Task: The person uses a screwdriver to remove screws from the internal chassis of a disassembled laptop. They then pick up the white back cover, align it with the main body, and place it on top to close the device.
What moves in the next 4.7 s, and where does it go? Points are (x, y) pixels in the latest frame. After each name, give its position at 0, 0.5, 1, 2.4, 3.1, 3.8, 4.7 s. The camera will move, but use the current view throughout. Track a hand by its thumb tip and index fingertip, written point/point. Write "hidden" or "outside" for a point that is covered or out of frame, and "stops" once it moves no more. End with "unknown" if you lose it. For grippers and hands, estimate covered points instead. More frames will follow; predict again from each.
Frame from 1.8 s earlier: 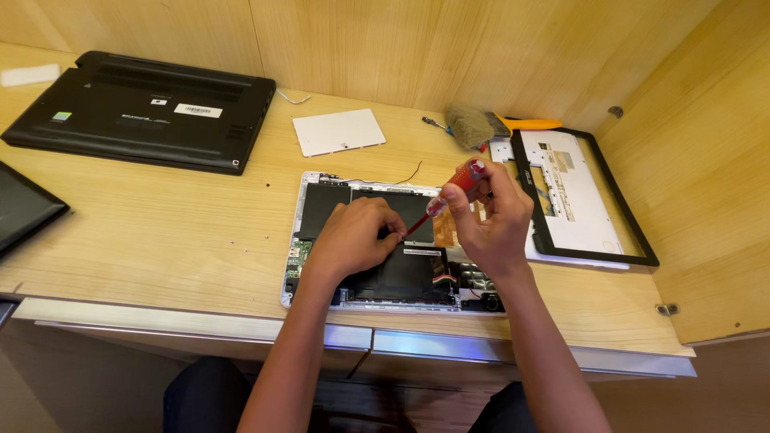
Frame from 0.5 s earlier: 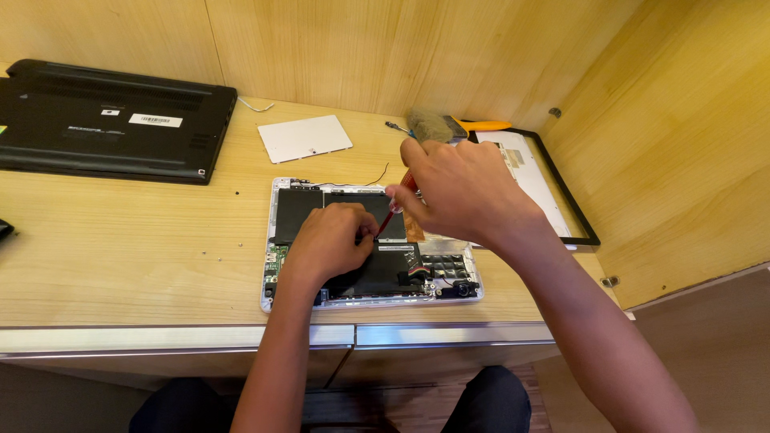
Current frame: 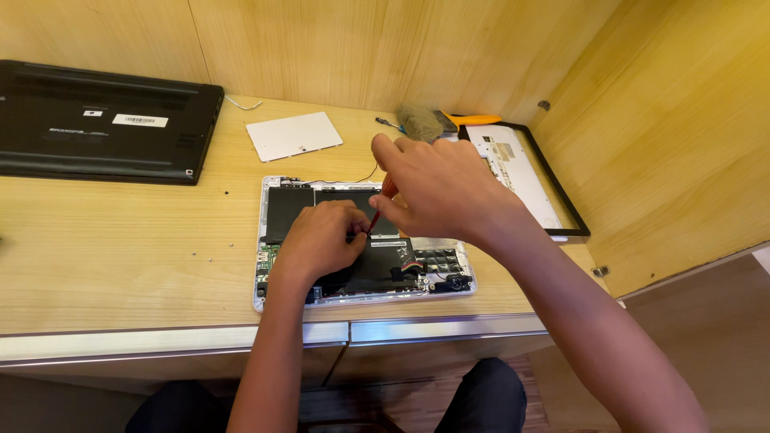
red-handled screwdriver: (385, 197) (394, 195) (396, 199) (397, 196) (393, 200) (395, 198) (401, 196)
right hand: (374, 201)/(392, 171) (393, 189)/(408, 180) (394, 191)/(408, 183) (394, 186)/(409, 176) (394, 192)/(409, 183) (392, 190)/(411, 179) (398, 188)/(421, 178)

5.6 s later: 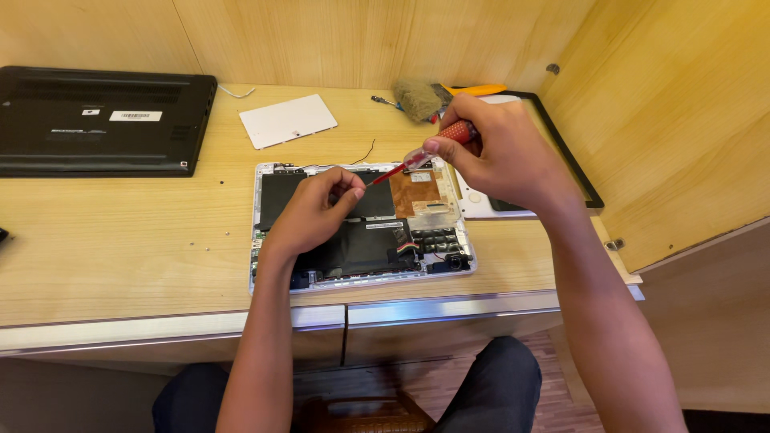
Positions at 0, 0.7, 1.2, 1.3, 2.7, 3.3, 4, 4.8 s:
red-handled screwdriver: (425, 153) (423, 145) (417, 136) (416, 134) (424, 181) stops
left hand: (357, 194)/(361, 192) (351, 178)/(359, 184) (339, 163)/(350, 165) (336, 162)/(348, 163) (355, 212)/(360, 210) (358, 215)/(359, 212) stops
right hand: (431, 140)/(445, 137) (432, 128)/(446, 126) (428, 132)/(439, 112) (429, 130)/(440, 110) (446, 153)/(446, 170) (448, 162)/(448, 176) (448, 160)/(447, 177) (443, 157)/(443, 174)

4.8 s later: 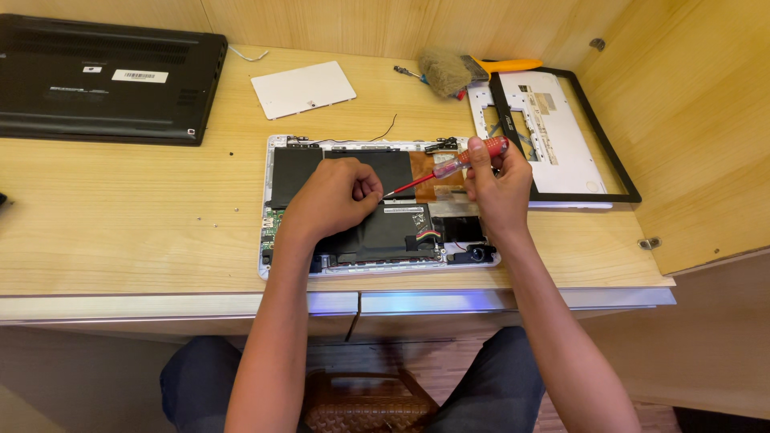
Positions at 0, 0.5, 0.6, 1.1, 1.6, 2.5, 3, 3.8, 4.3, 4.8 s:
red-handled screwdriver: (450, 167) (448, 164) (449, 163) (449, 166) (449, 168) (443, 169) (419, 156) (409, 149) (404, 160) (395, 164)
right hand: (474, 138)/(472, 158) (474, 136)/(475, 149) (473, 136)/(475, 148) (472, 142)/(471, 149) (474, 146)/(471, 153) (456, 146)/(462, 153) (410, 136)/(440, 136) (398, 137)/(412, 104) (377, 139)/(431, 137) (365, 130)/(418, 136)

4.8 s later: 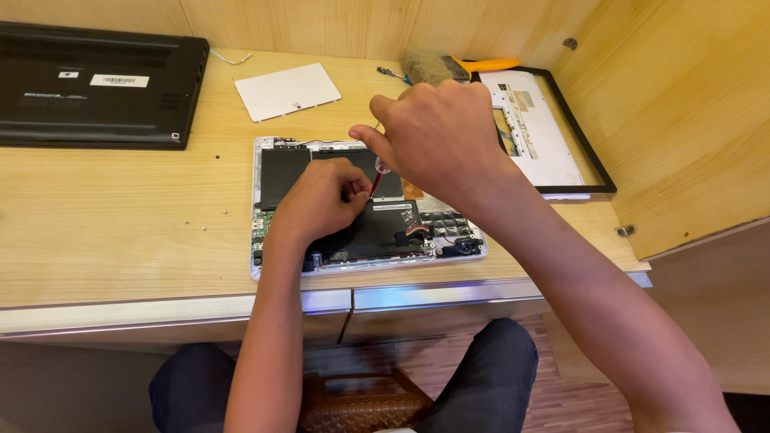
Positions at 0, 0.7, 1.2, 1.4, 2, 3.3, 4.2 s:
red-handled screwdriver: (384, 162) (387, 155) (373, 152) (377, 142) (383, 135) (391, 146) (398, 137)
left hand: (361, 195)/(367, 202) (367, 197)/(362, 204) (395, 188)/(373, 184) (391, 156)/(378, 141) (388, 158)/(387, 135) (276, 143)/(276, 122) (262, 167)/(256, 155)
right hand: (353, 129)/(404, 134) (367, 148)/(412, 136) (348, 138)/(404, 119) (356, 122)/(410, 112) (401, 133)/(370, 106) (382, 125)/(421, 123) (421, 161)/(413, 140)

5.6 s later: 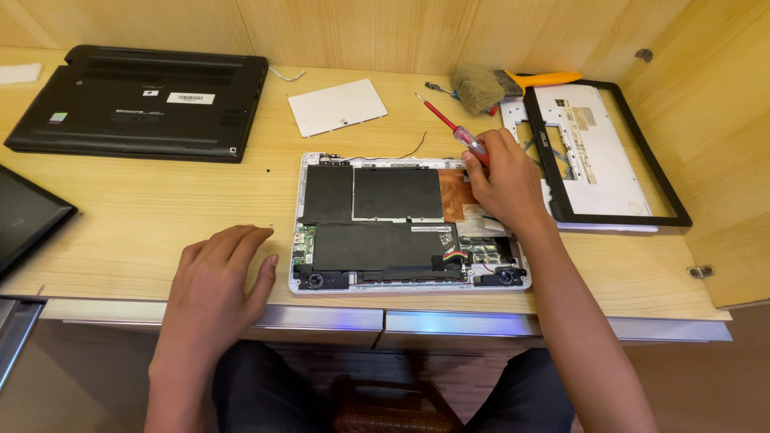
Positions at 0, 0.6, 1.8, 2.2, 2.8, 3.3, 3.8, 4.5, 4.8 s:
red-handled screwdriver: (464, 137) (462, 141) (485, 130) (510, 119) (511, 121) (505, 125) (502, 124) (507, 132) (504, 132)
left hand: (271, 260)/(269, 234) (214, 243)/(219, 236) (233, 218)/(234, 224) (217, 206)/(215, 227) (239, 213)/(234, 217) (241, 220)/(240, 216) stops
right hand: (469, 155)/(479, 151) (474, 157)/(482, 149) (483, 149)/(490, 143) (500, 141)/(507, 138) (505, 144)/(512, 132) (506, 148)/(517, 135) (503, 150)/(514, 135) (514, 151)/(517, 134) (514, 151)/(517, 134)

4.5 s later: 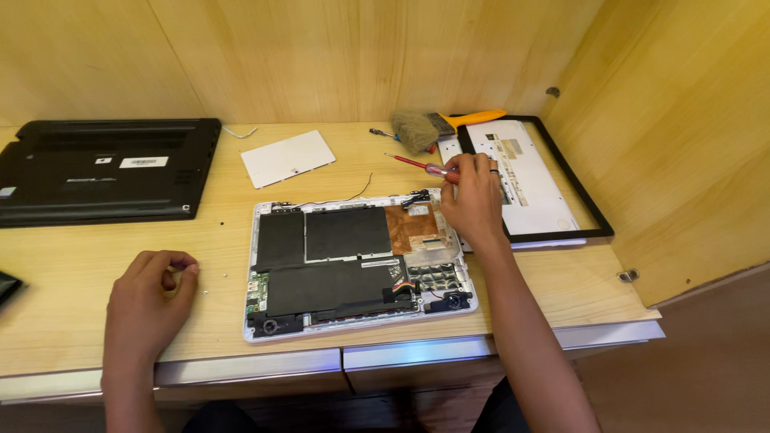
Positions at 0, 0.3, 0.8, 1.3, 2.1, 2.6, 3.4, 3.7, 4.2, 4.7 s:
red-handled screwdriver: (434, 170) (434, 169) (428, 174) (423, 184) (397, 185) stops
right hand: (450, 184)/(450, 170) (451, 184)/(451, 169) (446, 188)/(445, 172) (443, 191)/(438, 175) (449, 185)/(439, 168) (444, 188)/(428, 166) (514, 248)/(520, 233) (533, 238)/(532, 226) (542, 241)/(541, 230) (545, 250)/(548, 233)

